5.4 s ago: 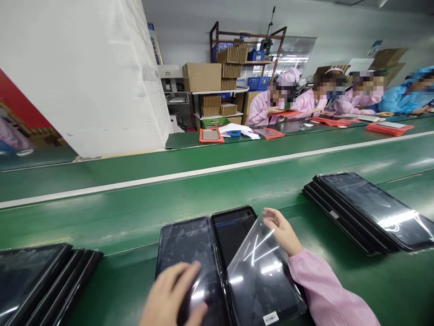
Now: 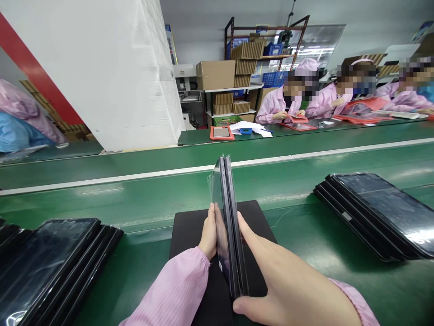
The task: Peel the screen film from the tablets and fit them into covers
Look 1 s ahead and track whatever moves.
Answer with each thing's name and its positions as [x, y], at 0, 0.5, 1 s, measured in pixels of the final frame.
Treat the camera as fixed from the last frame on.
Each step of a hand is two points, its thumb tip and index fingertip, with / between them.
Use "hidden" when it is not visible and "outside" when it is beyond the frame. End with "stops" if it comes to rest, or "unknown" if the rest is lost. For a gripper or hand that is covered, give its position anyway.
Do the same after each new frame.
right hand: [244, 295]/[222, 216] [240, 247]/[224, 216] [242, 249]/[226, 219]

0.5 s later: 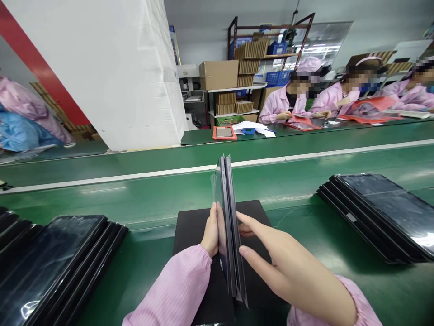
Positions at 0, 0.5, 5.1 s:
black tablet: [226, 231] [225, 233] [228, 251]
black tablet: [235, 231] [234, 233] [237, 251]
left hand: [218, 201]/[228, 214] [228, 200]/[228, 219] unknown
right hand: [242, 245]/[226, 214] [244, 247]/[229, 218] [234, 214]/[235, 178]

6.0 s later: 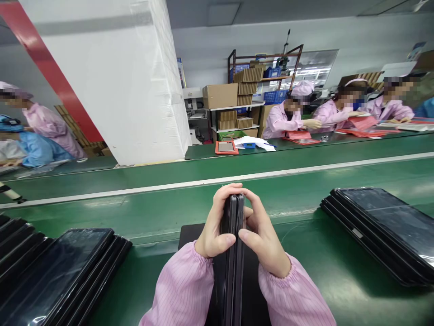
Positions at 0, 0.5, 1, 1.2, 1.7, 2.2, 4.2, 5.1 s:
black tablet: [230, 263] [231, 262] [231, 266] [231, 267] [229, 270] [238, 273] [238, 273] [225, 241]
black tablet: [239, 263] [240, 262] [243, 266] [243, 268] [242, 270] [251, 273] [252, 267] [235, 238]
right hand: [236, 228]/[234, 191] [238, 240]/[234, 193] [241, 242]/[237, 203] [237, 242]/[235, 206] [238, 244]/[234, 209] [250, 246]/[246, 213] outside/[237, 288] [241, 262]/[225, 206]

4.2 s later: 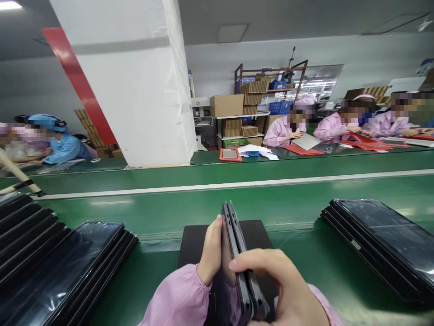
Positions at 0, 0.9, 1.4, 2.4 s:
black tablet: [234, 263] [224, 237] [228, 236] [221, 245]
black tablet: [245, 259] [232, 235] [237, 234] [228, 245]
left hand: [218, 215]/[229, 228] [210, 189]/[219, 199] [214, 189]/[225, 196] [211, 193]/[219, 204]
right hand: [237, 319]/[231, 267] [237, 254]/[225, 207] [243, 252]/[229, 206] [230, 269]/[224, 216]

